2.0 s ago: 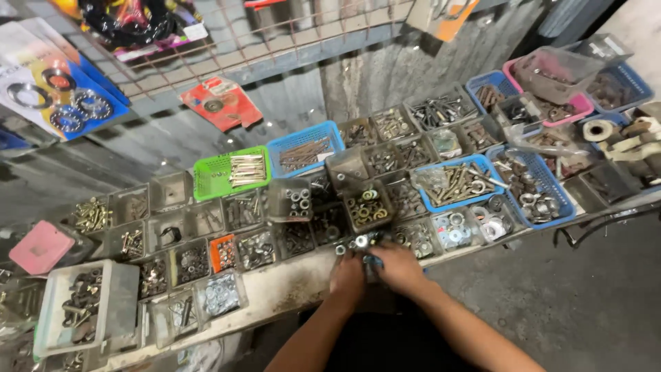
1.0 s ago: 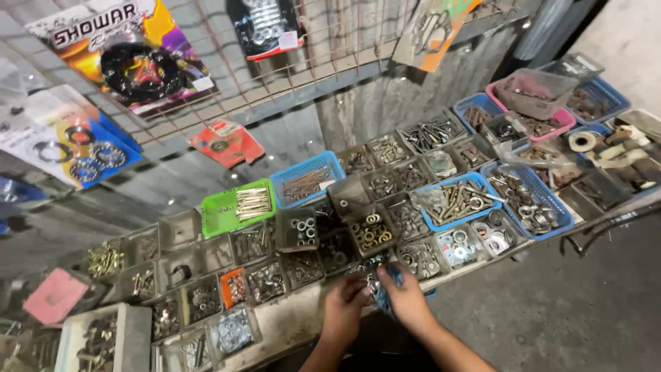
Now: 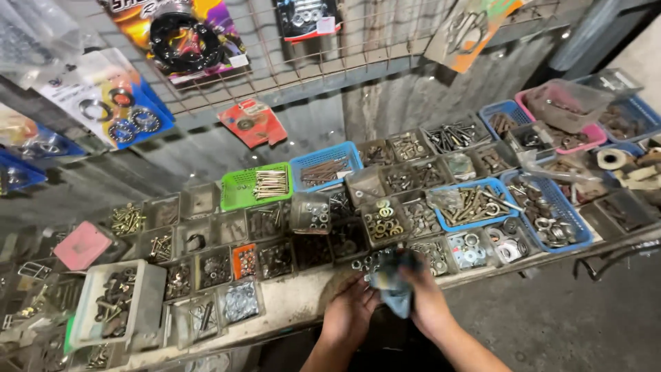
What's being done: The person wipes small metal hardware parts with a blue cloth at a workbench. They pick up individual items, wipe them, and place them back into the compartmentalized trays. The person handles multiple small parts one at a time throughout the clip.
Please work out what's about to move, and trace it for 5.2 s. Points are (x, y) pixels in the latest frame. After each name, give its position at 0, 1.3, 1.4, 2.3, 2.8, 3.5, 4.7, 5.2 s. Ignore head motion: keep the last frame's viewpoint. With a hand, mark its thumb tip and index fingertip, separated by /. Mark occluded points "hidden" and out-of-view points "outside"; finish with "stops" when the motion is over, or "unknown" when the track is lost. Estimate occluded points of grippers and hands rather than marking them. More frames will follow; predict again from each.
blue cloth: (395, 284) (407, 273) (401, 276) (370, 288) (389, 279) (393, 250) (405, 268) (402, 276)
silver metal nut: (369, 279) (377, 268) (380, 267) (360, 268) (374, 268) (376, 249) (387, 264) (386, 275)
left hand: (361, 284)/(365, 272) (363, 270)/(368, 260) (368, 270)/(376, 264) (357, 274)/(359, 272) (370, 276)/(372, 270) (365, 254)/(371, 254) (381, 274)/(381, 265) (388, 288)/(385, 268)
right hand: (402, 273)/(397, 250) (403, 268)/(403, 256) (401, 268)/(405, 251) (364, 288)/(366, 267) (383, 280)/(381, 267) (391, 251)/(390, 243) (401, 265)/(396, 253) (397, 272)/(392, 267)

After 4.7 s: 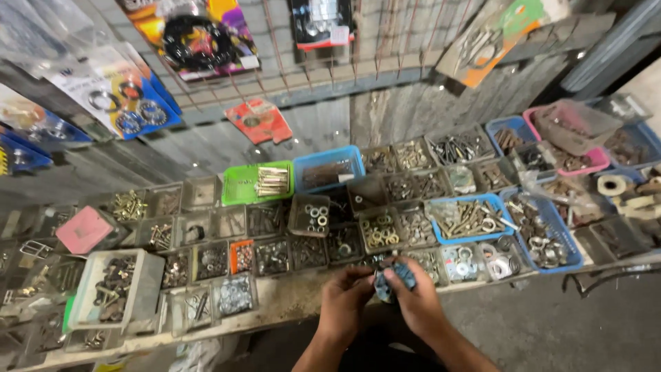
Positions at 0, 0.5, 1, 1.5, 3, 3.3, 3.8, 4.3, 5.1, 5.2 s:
blue cloth: (393, 279) (389, 286) (369, 305) (369, 309) (314, 249) (304, 231) (358, 274) (372, 291) (362, 283) (362, 285)
silver metal nut: (376, 274) (374, 284) (362, 285) (362, 287) (301, 233) (287, 216) hidden hidden hidden hidden
left hand: (369, 283)/(369, 274) (375, 297)/(374, 278) (356, 288)/(362, 284) (355, 289)/(358, 284) (303, 244)/(297, 231) (289, 225)/(285, 209) (344, 266)/(344, 255) (361, 294)/(361, 284) (349, 273)/(361, 273) (347, 276)/(359, 273)
right hand: (389, 276)/(385, 264) (385, 282)/(381, 276) (367, 302)/(369, 287) (364, 307)/(362, 290) (303, 237)/(308, 233) (295, 218)/(297, 212) (352, 261)/(350, 259) (374, 284)/(372, 281) (361, 282)/(352, 268) (360, 283)/(349, 274)

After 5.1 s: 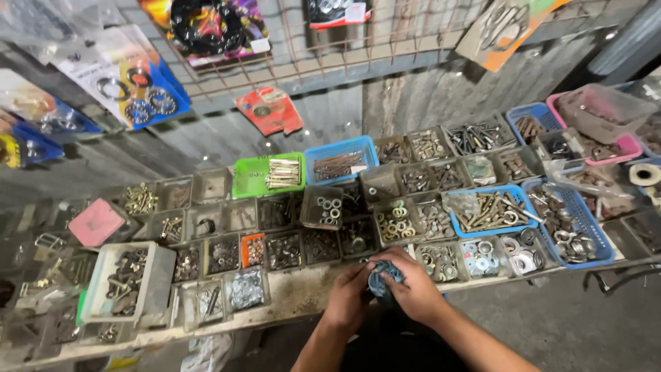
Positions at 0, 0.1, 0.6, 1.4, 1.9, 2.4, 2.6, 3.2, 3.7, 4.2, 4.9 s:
blue cloth: (383, 279) (383, 281) (386, 284) (412, 294) (407, 309) (420, 302) (399, 311) (410, 322) (436, 284) (379, 310) (397, 303)
silver metal nut: (370, 265) (368, 268) (367, 267) (376, 283) (392, 316) (386, 302) (381, 301) (398, 314) (380, 290) stops
left hand: (369, 269)/(382, 269) (367, 271)/(380, 268) (368, 272)/(381, 276) (379, 291)/(373, 281) (388, 330)/(392, 308) (381, 312)/(380, 299) (380, 312)/(375, 294) (400, 322)/(393, 306) (378, 296)/(375, 290) (364, 303)/(367, 299) (382, 300)/(375, 287)
right hand: (383, 278)/(373, 263) (382, 278)/(370, 269) (386, 285)/(375, 268) (413, 285)/(403, 268) (406, 320)/(394, 304) (426, 294)/(409, 272) (403, 294)/(388, 273) (400, 295)/(392, 286) (436, 269)/(430, 253) (391, 326)/(358, 300) (396, 290)/(388, 274)

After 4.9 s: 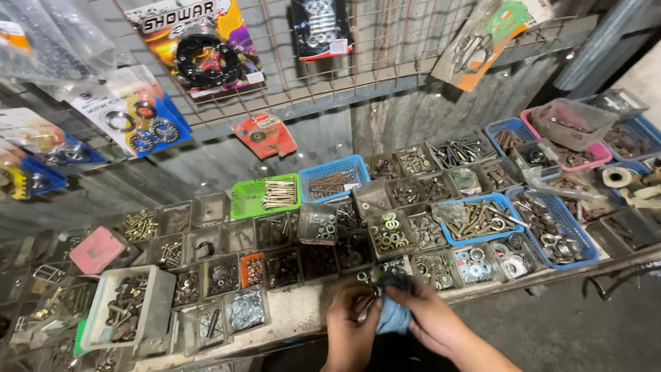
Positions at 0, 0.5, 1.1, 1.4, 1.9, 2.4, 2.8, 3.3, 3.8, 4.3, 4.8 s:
blue cloth: (393, 308) (409, 319) (382, 312) (389, 310) (326, 258) (331, 239) (387, 289) (398, 307) (384, 283) (393, 282) (397, 296)
silver metal nut: (378, 292) (399, 300) (383, 299) (376, 299) (316, 253) hidden hidden hidden hidden hidden hidden
left hand: (379, 305)/(371, 292) (398, 312)/(396, 305) (370, 306)/(373, 297) (368, 304)/(361, 301) (309, 261)/(310, 255) (308, 250)/(305, 240) (374, 288)/(367, 289) (369, 286)/(369, 284) (374, 283)/(375, 271) (379, 283)/(386, 276) (365, 288)/(365, 279)
right hand: (392, 294)/(384, 280) (406, 292)/(395, 295) (383, 317)/(375, 298) (389, 295)/(386, 284) (318, 259)/(319, 246) (323, 240)/(323, 232) (382, 281)/(380, 275) (388, 295)/(392, 291) (383, 280)/(380, 264) (391, 268)/(387, 268) (396, 284)/(394, 270)

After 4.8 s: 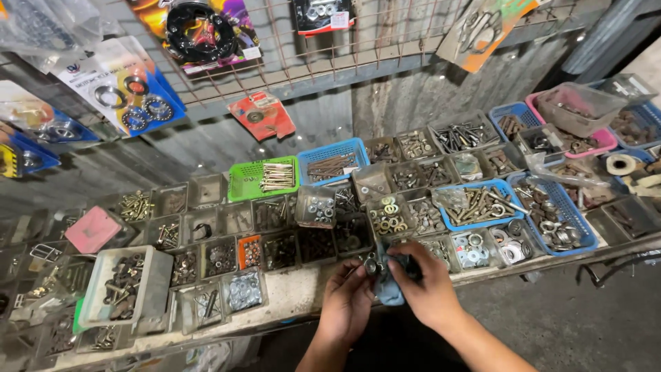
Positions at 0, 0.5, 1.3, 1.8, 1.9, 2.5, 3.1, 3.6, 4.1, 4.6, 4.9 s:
blue cloth: (393, 281) (393, 287) (413, 333) (408, 339) (418, 340) (421, 346) (410, 320) (394, 345) (417, 353) (390, 345) (413, 353)
shiny flange nut: (371, 266) (371, 268) (393, 281) (391, 288) (396, 290) (394, 302) (384, 301) (382, 308) (385, 319) (370, 312) (372, 318)
left hand: (361, 272)/(361, 263) (367, 279)/(367, 265) (391, 297)/(388, 275) (391, 308)/(389, 279) (395, 311)/(394, 280) (392, 321)/(390, 290) (379, 316)/(380, 299) (375, 322)/(371, 291) (382, 334)/(384, 313) (368, 328)/(369, 309) (379, 333)/(371, 307)
right hand: (392, 269)/(391, 255) (384, 291)/(382, 269) (414, 305)/(394, 281) (412, 316)/(398, 288) (421, 314)/(400, 291) (423, 332)/(401, 324) (402, 329)/(380, 311) (402, 338)/(389, 321) (412, 349)/(394, 350) (390, 336)/(371, 324) (404, 341)/(379, 344)

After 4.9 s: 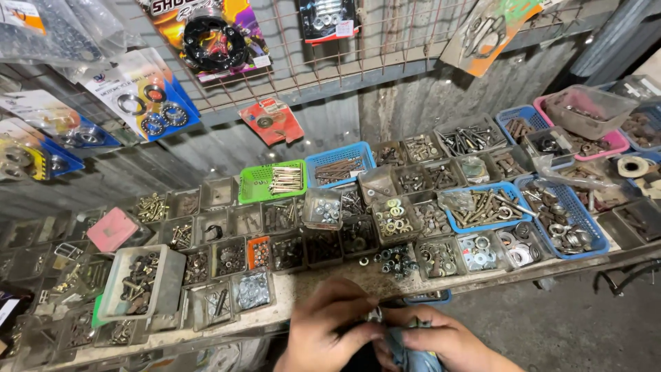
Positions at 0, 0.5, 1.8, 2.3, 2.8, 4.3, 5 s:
blue cloth: (415, 351) (389, 354) (458, 355) (444, 348) (407, 358) (411, 353) (412, 351)
shiny flange nut: (375, 315) (375, 318) (426, 320) (408, 310) (382, 317) stops
left hand: (382, 330)/(373, 304) (378, 333)/(373, 311) (333, 324)/(351, 278) (365, 335)/(365, 295) (377, 332)/(378, 311) (373, 332)/(373, 304) (376, 337)/(376, 303)
right hand: (407, 339)/(382, 341) (393, 348)/(376, 335) (456, 330)/(436, 339) (429, 329)/(411, 317) (406, 349)/(391, 333) (404, 343)/(388, 331) (409, 341)/(391, 326)

